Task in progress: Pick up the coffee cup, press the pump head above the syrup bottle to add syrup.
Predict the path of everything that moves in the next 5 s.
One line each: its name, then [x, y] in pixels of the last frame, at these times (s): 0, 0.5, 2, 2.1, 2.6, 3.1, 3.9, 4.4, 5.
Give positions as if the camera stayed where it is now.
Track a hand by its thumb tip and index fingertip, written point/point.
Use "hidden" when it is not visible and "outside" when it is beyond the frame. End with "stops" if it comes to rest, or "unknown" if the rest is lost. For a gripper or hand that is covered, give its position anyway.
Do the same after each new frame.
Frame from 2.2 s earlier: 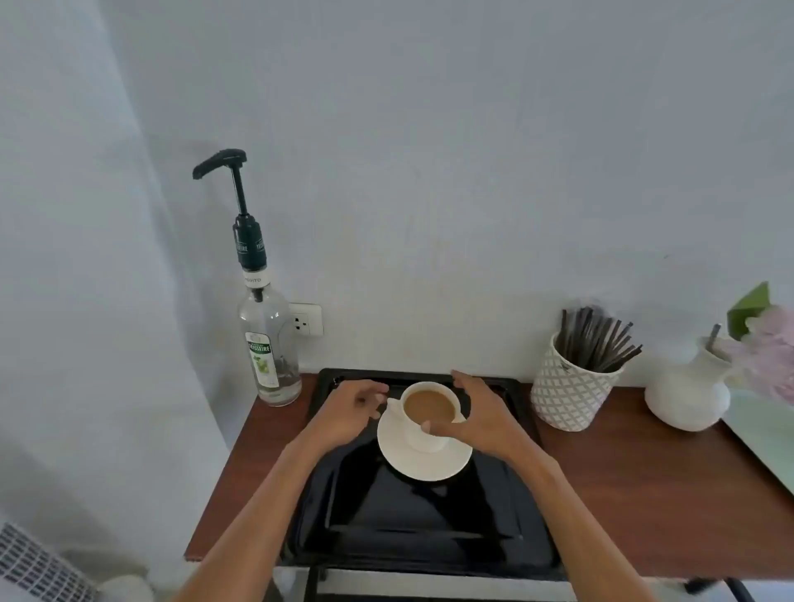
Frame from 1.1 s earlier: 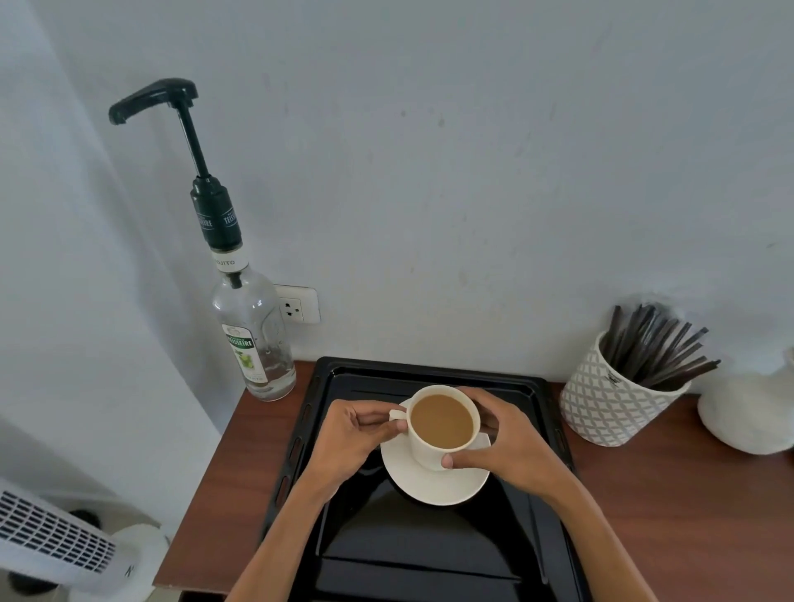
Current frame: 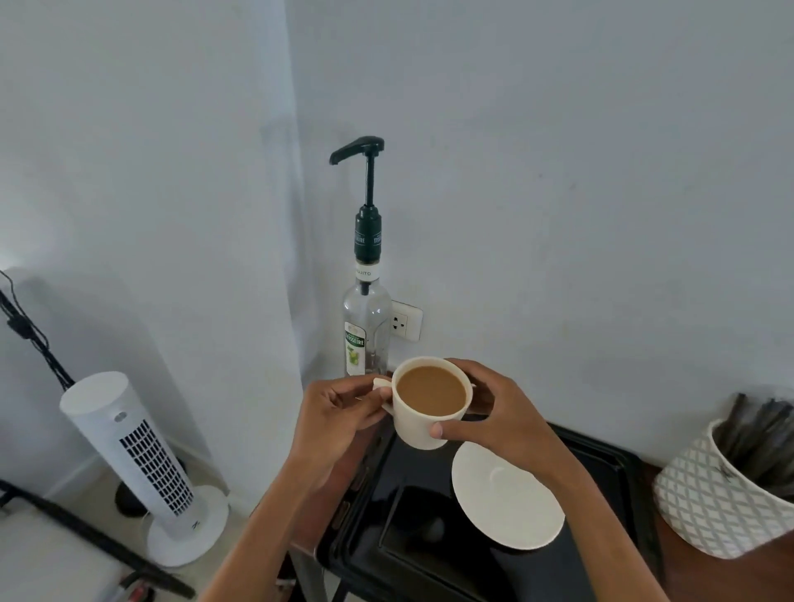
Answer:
white coffee cup: [429, 402] [335, 345] [309, 213] [309, 207] [313, 202] [310, 202] [302, 198] stops
dark green syrup pump head: [360, 146] [360, 146] [366, 161] [367, 162] [368, 164] [370, 160] [359, 162] [368, 163] [368, 161]
left hand: [385, 386]/[394, 375] [297, 332]/[312, 327] [277, 198]/[285, 188] [278, 192]/[286, 182] [280, 185]/[287, 175] [279, 188]/[285, 176] [274, 183]/[278, 172] stops
right hand: [426, 433]/[433, 368] [332, 365]/[350, 306] [329, 99]/[335, 177] [330, 100]/[335, 177] [333, 100]/[336, 179] [332, 93]/[340, 175] [321, 86]/[333, 175] [333, 89]/[337, 173] [335, 88]/[340, 173]

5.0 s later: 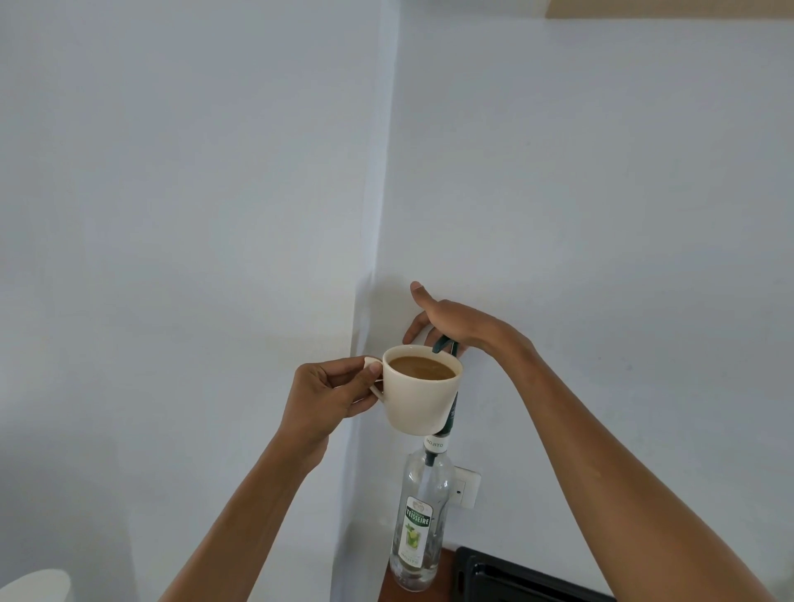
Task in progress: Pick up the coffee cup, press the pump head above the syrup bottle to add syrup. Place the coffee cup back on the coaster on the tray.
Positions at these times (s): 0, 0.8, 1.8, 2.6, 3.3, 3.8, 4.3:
white coffee cup: [419, 390] [420, 388] [418, 393] [454, 479] [583, 589] outside outside
dark green syrup pump head: [444, 340] [442, 343] [442, 339] [460, 341] stops
left hand: [377, 365]/[385, 357] [379, 366]/[387, 357] [377, 368]/[387, 360] [403, 447]/[417, 440] [520, 552]/[538, 548] outside outside
right hand: [415, 281]/[407, 344] [410, 284]/[406, 349] [419, 274]/[406, 337] [515, 407]/[498, 403] outside/[593, 543] outside outside

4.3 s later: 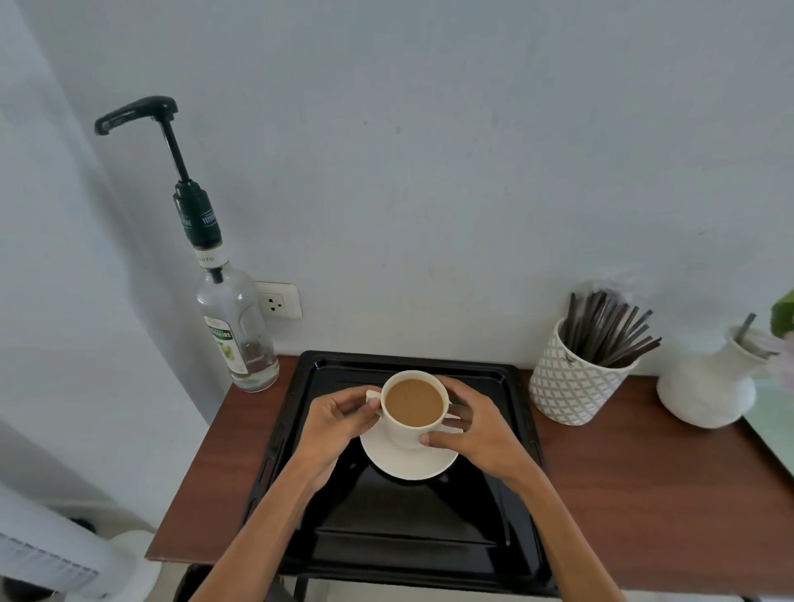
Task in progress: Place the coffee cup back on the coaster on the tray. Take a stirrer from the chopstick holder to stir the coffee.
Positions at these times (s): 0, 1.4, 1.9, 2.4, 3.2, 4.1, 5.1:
brown stirrer: hidden hidden hidden [617, 323] [444, 367] [434, 377] [436, 370]
right hand: [418, 441]/[425, 381] [641, 336]/[649, 326] [648, 336]/[653, 339] [627, 296]/[631, 303] [449, 313]/[452, 317] [431, 347]/[429, 383] [435, 345]/[433, 377]

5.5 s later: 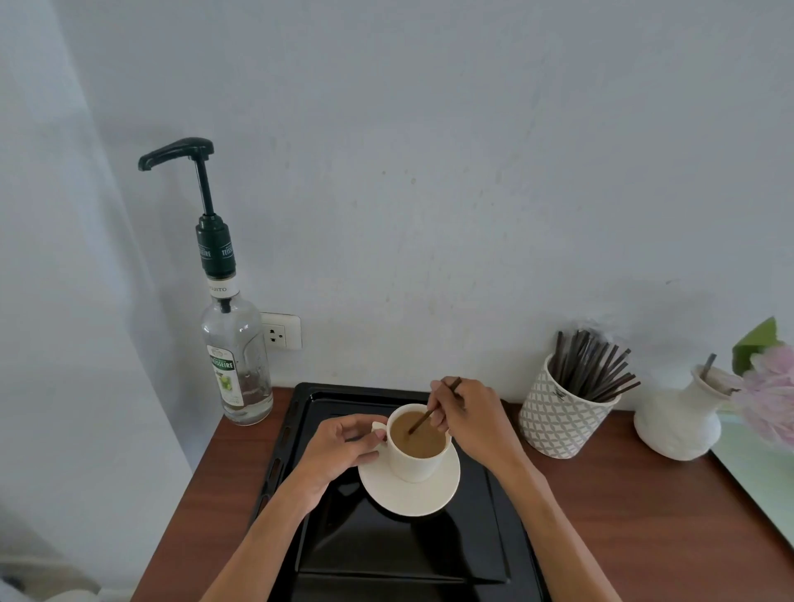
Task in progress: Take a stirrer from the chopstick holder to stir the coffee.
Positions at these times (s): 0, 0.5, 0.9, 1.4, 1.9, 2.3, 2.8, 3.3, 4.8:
brown stirrer: [435, 406] [444, 399] [438, 401] [451, 398] [460, 404] [455, 402] [455, 412] [444, 413] [453, 408]
right hand: [435, 381]/[432, 413] [443, 375]/[441, 406] [438, 376]/[436, 407] [450, 372]/[450, 404] [463, 373]/[458, 405] [455, 372]/[450, 406] [455, 376]/[454, 412] [446, 382]/[442, 418] [455, 379]/[451, 413]

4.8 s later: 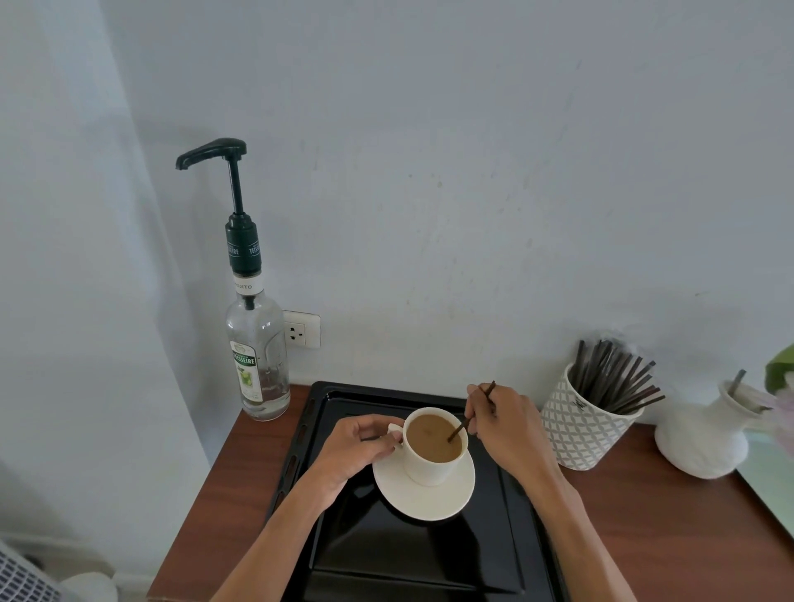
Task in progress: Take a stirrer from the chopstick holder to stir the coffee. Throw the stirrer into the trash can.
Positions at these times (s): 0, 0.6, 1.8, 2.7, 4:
brown stirrer: [471, 413] [450, 414] [460, 404] [116, 497] hidden
left hand: [402, 437]/[409, 427] [400, 438]/[408, 428] [327, 428]/[323, 405] outside [152, 522]/[128, 474]
right hand: [474, 384]/[469, 419] [456, 390]/[447, 421] [478, 370]/[459, 402] [140, 468]/[117, 494] outside

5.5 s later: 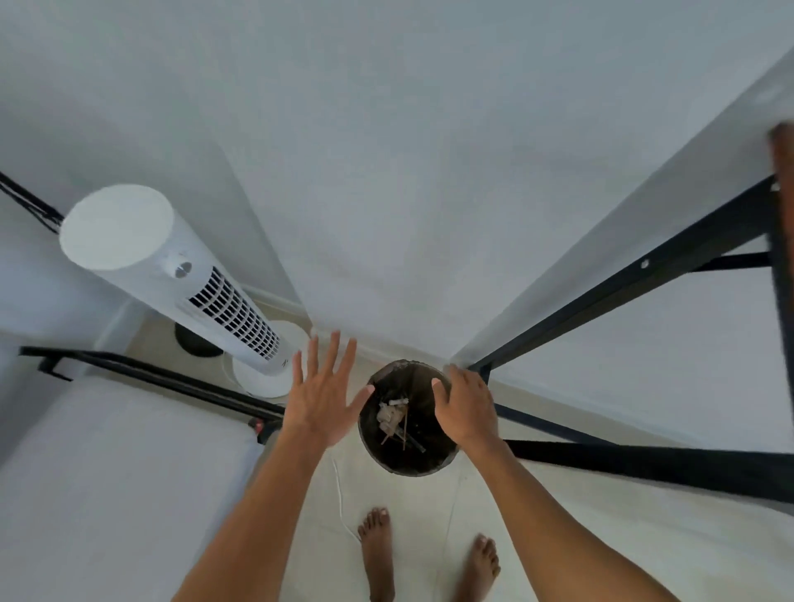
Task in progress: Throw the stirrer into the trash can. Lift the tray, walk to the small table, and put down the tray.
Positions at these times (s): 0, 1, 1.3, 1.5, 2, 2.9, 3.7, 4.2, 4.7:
left hand: [372, 381]/[351, 332] outside outside outside outside outside outside outside unknown

